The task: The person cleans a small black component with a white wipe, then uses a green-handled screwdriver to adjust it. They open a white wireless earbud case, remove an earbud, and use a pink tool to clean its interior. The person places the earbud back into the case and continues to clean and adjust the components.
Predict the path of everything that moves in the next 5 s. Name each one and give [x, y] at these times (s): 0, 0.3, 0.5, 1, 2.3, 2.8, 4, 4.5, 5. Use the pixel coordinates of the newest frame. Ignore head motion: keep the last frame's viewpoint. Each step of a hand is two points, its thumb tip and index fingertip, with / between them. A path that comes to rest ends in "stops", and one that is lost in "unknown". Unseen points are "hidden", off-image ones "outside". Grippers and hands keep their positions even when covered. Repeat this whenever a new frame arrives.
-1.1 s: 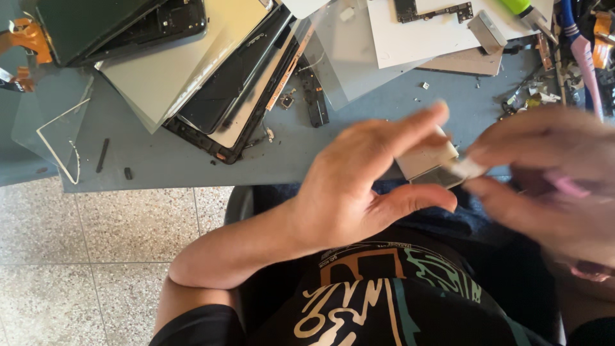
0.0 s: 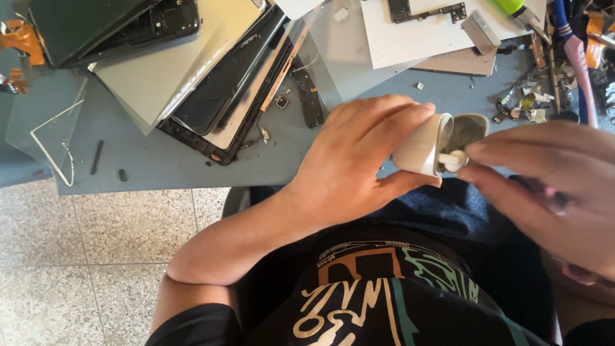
white earbud case: [437, 144] [434, 142] [436, 140] [433, 140] [427, 144] [412, 153] hidden hidden hidden
white earbud: [453, 160] [445, 153] [444, 152] [440, 154] hidden hidden hidden hidden hidden
pink screwdriver tool: [552, 193] [561, 185] [573, 183] hidden [513, 170] [465, 178] hidden hidden [501, 78]
small black circuit board: [413, 14] [413, 14] [413, 14] [413, 14] [413, 14] [413, 14] [413, 14] [413, 14] [417, 59]
left hand: [434, 185]/[420, 111] [438, 185]/[417, 108] [438, 185]/[417, 105] [432, 181]/[412, 107] [425, 179]/[410, 113] [431, 181]/[426, 98] [410, 149]/[414, 126] [412, 150]/[413, 131] [410, 143]/[413, 118]
right hand: [460, 185]/[474, 145] [469, 174]/[478, 148] [482, 172]/[496, 143] [448, 183]/[461, 133] [429, 189]/[456, 119] [416, 180]/[427, 114] outside [483, 9]/outside [464, 91]/[463, 62]

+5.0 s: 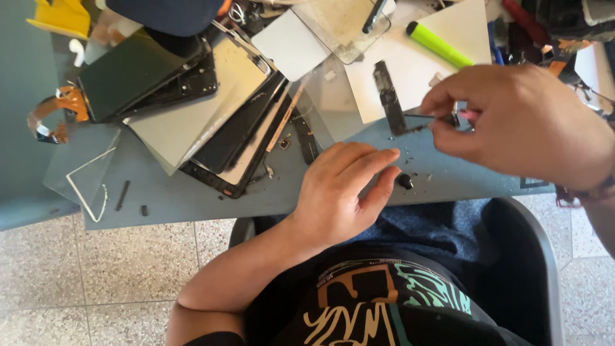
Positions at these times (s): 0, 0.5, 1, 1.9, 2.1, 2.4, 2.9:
pink screwdriver tool: [468, 115] [456, 206] [467, 155] [485, 64] [480, 74] stops
small black circuit board: [392, 106] [382, 136] [405, 152] [407, 143] [408, 143] [412, 144] [407, 143]
small round black component: [405, 181] [402, 180] [440, 143] [442, 138] stops
pink and blue toothbrush: [497, 50] [497, 50] [497, 50] [497, 50] [497, 50] [518, 97] [586, 94]
left hand: [395, 173]/[394, 152] [378, 171]/[374, 125] [391, 176]/[392, 156] [395, 196]/[392, 162] [388, 208]/[383, 169] [389, 213]/[389, 166] [386, 218]/[383, 170]
right hand: [437, 127]/[434, 104] [409, 212]/[416, 187] [434, 151]/[443, 137] [508, 60]/[533, 21] [517, 116]/[537, 84] [524, 136]/[539, 118] [555, 157]/[558, 134]

